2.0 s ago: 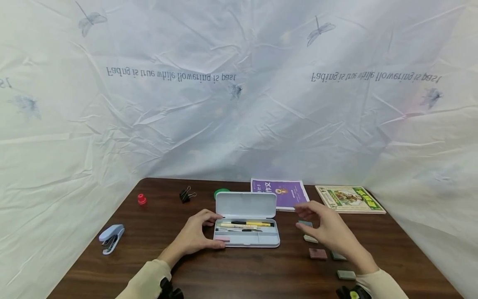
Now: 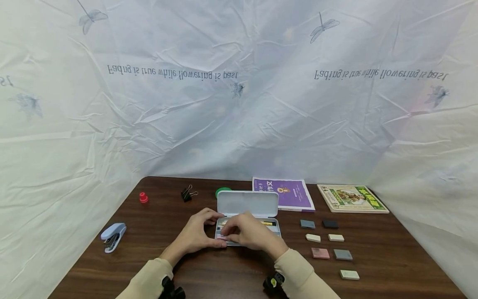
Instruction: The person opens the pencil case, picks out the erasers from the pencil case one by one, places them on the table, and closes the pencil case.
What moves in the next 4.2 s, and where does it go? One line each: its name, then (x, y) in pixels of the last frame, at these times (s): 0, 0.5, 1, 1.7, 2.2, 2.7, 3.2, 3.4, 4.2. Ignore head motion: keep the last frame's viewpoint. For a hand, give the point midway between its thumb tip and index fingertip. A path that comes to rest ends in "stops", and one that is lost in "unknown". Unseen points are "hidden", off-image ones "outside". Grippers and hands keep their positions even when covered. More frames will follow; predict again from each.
light blue pencil case: (249, 215) (246, 217) (248, 221) (249, 221) (249, 221) (249, 221) (248, 221) (249, 221) (249, 229)
thin pink eraser: (223, 238) (232, 224) (271, 206) (321, 248) (325, 269) (324, 273) (326, 273) hidden hidden
right hand: (224, 241) (234, 225) (275, 209) (325, 252) (328, 275) (323, 275) (293, 220) (282, 202) (269, 221)

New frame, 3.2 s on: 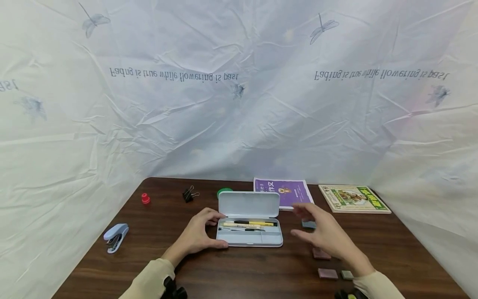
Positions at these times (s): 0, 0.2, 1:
right hand: (294, 220) (283, 202) (270, 221)

